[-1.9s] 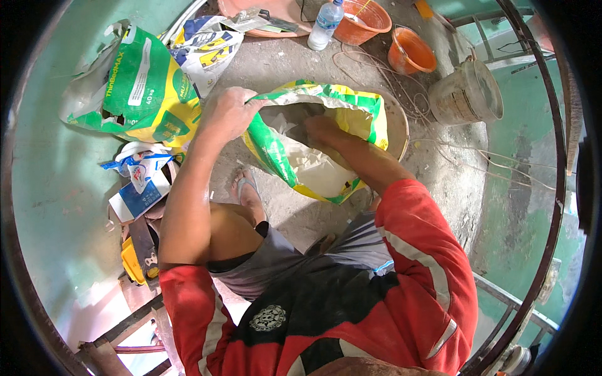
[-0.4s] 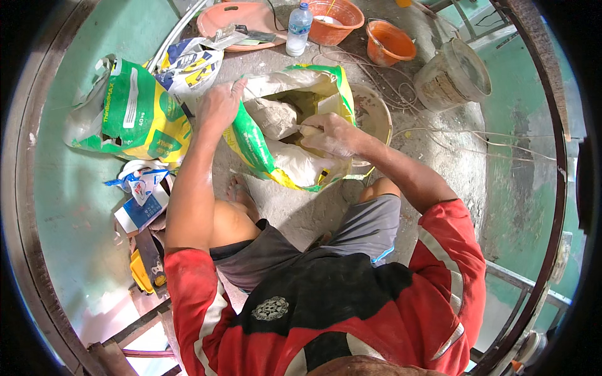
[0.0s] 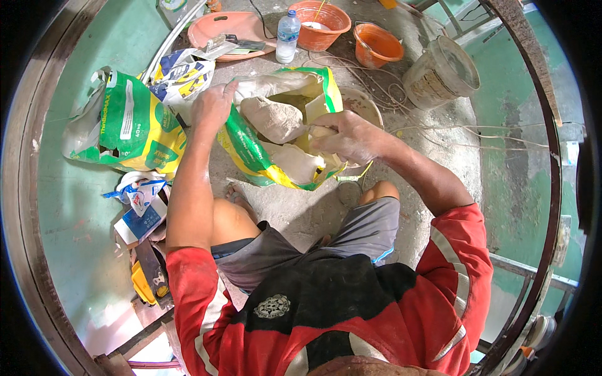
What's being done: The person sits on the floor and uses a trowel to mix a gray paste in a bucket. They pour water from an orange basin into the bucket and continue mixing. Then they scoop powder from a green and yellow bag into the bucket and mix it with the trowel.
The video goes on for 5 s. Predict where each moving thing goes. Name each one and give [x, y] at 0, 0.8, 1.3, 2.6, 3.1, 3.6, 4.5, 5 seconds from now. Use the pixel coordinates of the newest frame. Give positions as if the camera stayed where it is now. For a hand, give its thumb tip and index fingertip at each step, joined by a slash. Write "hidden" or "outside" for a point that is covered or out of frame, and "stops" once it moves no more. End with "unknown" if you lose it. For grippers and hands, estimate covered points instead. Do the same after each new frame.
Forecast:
open green and yellow powder bag: [282, 129] [277, 124] [278, 124] [282, 134] [282, 142] [278, 144] [282, 129] [277, 125]
trowel: [290, 125] [369, 119] [362, 126] [279, 110] hidden hidden [289, 123] [375, 106]
left hand: [236, 82]/[227, 95] [218, 85]/[209, 96] [218, 90]/[209, 101] [234, 103]/[223, 118] [235, 111]/[226, 123] [231, 114]/[221, 127] [235, 83]/[226, 97] [221, 80]/[214, 91]
right hand: [320, 146]/[318, 141] [385, 134]/[382, 131] [380, 136]/[380, 136] [283, 137]/[283, 133] [284, 130]/[285, 126] [245, 143]/[241, 131] [314, 143]/[308, 132] [402, 141]/[395, 124]

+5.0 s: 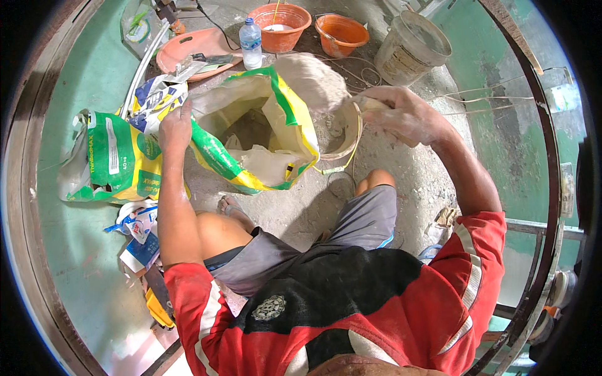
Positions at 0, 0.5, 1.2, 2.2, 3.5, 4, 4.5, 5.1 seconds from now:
open green and yellow powder bag: [252, 132] [250, 130] [250, 128] [258, 141] [255, 141] [253, 137] [254, 137] [256, 148]
trowel: [334, 92] [342, 114] [355, 122] [256, 129] [253, 123] [255, 123] [257, 115] hidden
left hand: [190, 101]/[187, 112] [186, 108]/[181, 117] [201, 124]/[177, 114] [212, 122]/[203, 133] [200, 128]/[195, 132] [201, 122]/[197, 131] [200, 123]/[195, 131] [197, 132]/[194, 137]
right hand: [368, 121]/[360, 106] [345, 120]/[346, 124] [365, 120]/[363, 127] [286, 134]/[282, 128] [261, 124]/[268, 124] [276, 137]/[277, 133] [271, 129]/[273, 127] [257, 128]/[250, 120]

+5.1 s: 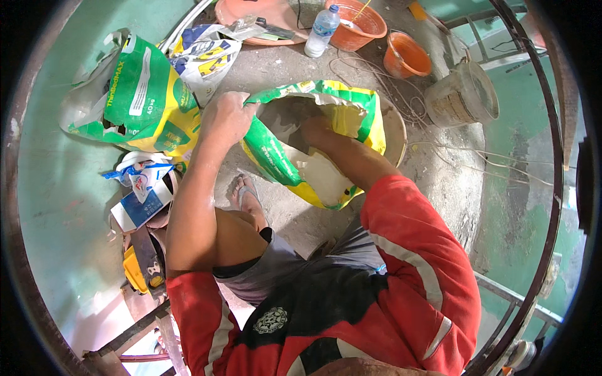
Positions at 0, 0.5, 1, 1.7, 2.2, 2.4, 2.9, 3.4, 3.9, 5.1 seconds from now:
open green and yellow powder bag: [313, 141] [313, 141] [316, 141] [318, 141] [317, 127] [313, 124] [306, 124] [305, 119] [300, 115] [313, 122]
trowel: hidden hidden hidden [286, 130] [314, 122] [321, 118] [388, 116] [422, 138] [381, 136] [458, 100]
left hand: [253, 101]/[246, 103] [254, 104]/[249, 102] [257, 104]/[251, 102] [268, 98]/[254, 101] [278, 73]/[253, 84] [277, 69]/[251, 81] [267, 65]/[248, 76] [254, 68]/[232, 72] [246, 71]/[224, 77] [269, 84]/[251, 90]
right hand: [301, 114]/[296, 104] [292, 144]/[295, 138] [285, 145]/[284, 142] [299, 145]/[298, 145] [337, 155]/[339, 148] [346, 150]/[350, 146] [410, 155]/[398, 143] [429, 159]/[424, 158] [380, 153]/[382, 153] [476, 154]/[474, 118]

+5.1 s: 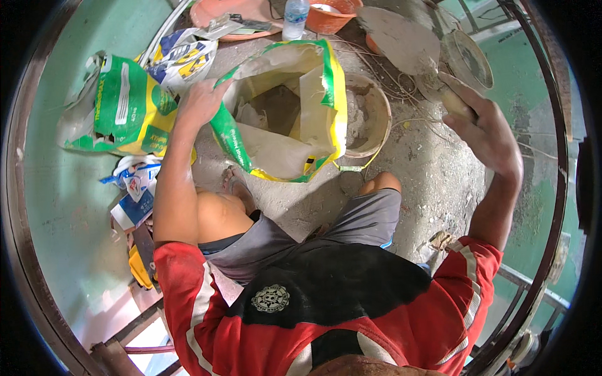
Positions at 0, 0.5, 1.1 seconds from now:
trowel: [419, 64] [277, 102] [274, 101]
right hand: [448, 120]/[443, 81] [284, 125]/[286, 122] [285, 117]/[286, 115]

